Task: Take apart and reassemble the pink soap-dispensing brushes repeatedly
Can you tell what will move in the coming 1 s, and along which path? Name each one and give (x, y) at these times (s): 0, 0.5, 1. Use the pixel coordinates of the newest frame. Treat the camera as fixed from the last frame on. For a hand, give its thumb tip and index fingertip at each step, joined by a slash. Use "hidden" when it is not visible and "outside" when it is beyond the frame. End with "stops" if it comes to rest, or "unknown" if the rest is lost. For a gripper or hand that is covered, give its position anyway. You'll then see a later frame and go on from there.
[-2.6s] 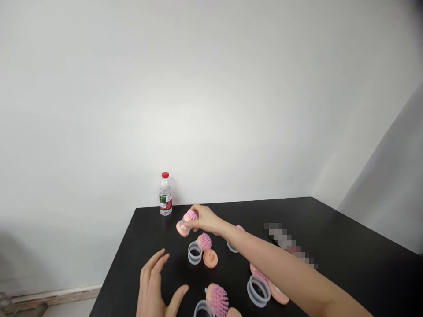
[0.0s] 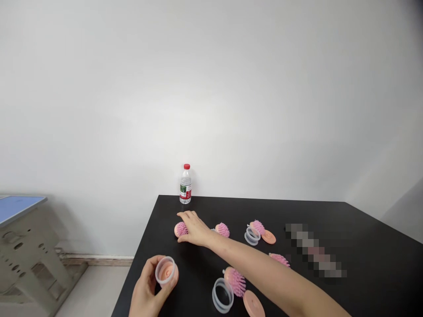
clear plastic brush reservoir: (165, 270) (185, 290) hidden
round peach brush cap: (169, 274) (200, 291) hidden
left hand: (177, 270)/(167, 260) (193, 295)/(183, 272) unknown
right hand: (178, 245)/(175, 221) outside/(189, 292) (210, 311)/(198, 309)

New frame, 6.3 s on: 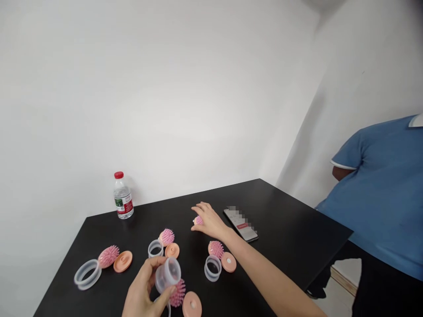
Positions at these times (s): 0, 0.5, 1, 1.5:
pink bristle brush head: (198, 221) (192, 226) (174, 267) (178, 271)
clear plastic brush reservoir: (168, 275) (164, 274) (160, 280) (162, 284)
left hand: (172, 280)/(167, 265) (170, 278)/(164, 261) (169, 284)/(164, 263) (174, 289)/(167, 267)
right hand: (191, 232)/(190, 213) (192, 234)/(186, 223) (183, 279)/(165, 252) (174, 297)/(170, 260)

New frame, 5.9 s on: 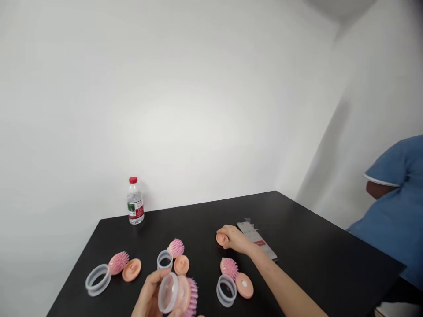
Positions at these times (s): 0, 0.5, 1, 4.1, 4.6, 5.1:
pink bristle brush head: hidden hidden (167, 316) (174, 312) outside (165, 312)
clear plastic brush reservoir: hidden hidden (182, 298) (187, 300) (188, 304) (179, 297)
round peach brush cap: (222, 239) (206, 261) (191, 295) hidden (197, 300) (194, 295)
right hand: (227, 249)/(218, 244) (211, 276)/(195, 253) outside/(180, 284) unknown

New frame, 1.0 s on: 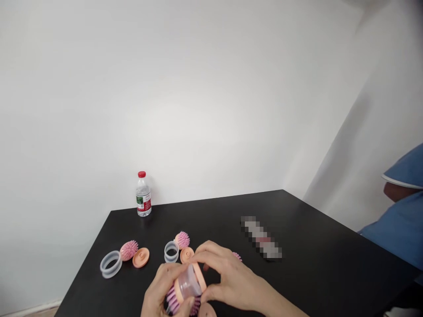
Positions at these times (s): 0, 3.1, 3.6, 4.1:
left hand: (194, 295)/(189, 269) outside/(190, 279) (196, 300)/(203, 289) (192, 290)/(186, 274)

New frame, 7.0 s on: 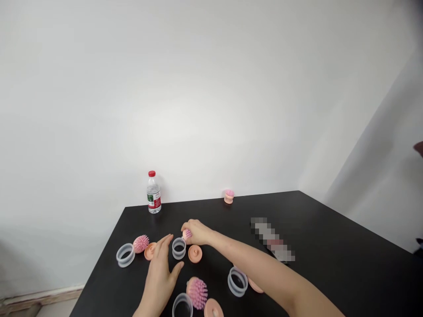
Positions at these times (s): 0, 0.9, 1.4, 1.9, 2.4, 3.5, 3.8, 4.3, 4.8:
pink bristle brush head: (187, 235) (198, 257) (200, 275) (191, 262) (190, 255) (191, 264) (190, 261) (190, 259) (190, 256)
clear plastic brush reservoir: (179, 248) (184, 265) (181, 276) (174, 268) (174, 263) (174, 268) (173, 266) (173, 260) (175, 259)
left hand: (177, 258)/(174, 237) (194, 272)/(190, 253) (189, 289)/(187, 263) (181, 276)/(182, 256) (186, 270)/(176, 253) (183, 277)/(183, 256) (180, 271)/(185, 258) (176, 260)/(177, 246) (181, 267)/(178, 247)
right hand: (181, 229)/(180, 222) (197, 277)/(192, 249) (197, 287)/(189, 269) (177, 281)/(182, 260) (182, 271)/(181, 254) (184, 267)/(182, 272) (187, 267)/(181, 269) (197, 258)/(173, 247) (192, 265)/(174, 250)

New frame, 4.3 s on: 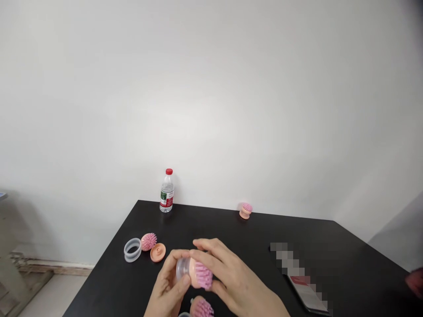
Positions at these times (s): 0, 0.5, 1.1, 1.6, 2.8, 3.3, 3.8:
pink bristle brush head: (201, 274) (202, 271) (201, 274) (177, 252) (181, 280) (177, 274) (183, 293)
clear plastic brush reservoir: (183, 270) (185, 270) (186, 278) (186, 263) (189, 269) (186, 268) (190, 282)
round peach brush cap: hidden hidden hidden (201, 270) (197, 252) (197, 258) (202, 273)
left hand: (187, 273)/(189, 255) (192, 283)/(190, 256) (205, 289)/(194, 268) (186, 262)/(175, 241) (186, 279)/(191, 259) (186, 277)/(187, 256) (187, 260)/(194, 269)
right hand: (210, 276)/(186, 256) (204, 283)/(187, 260) (205, 284)/(194, 272) (213, 274)/(197, 268) (198, 266)/(200, 249) (199, 275)/(188, 244) (199, 298)/(191, 261)

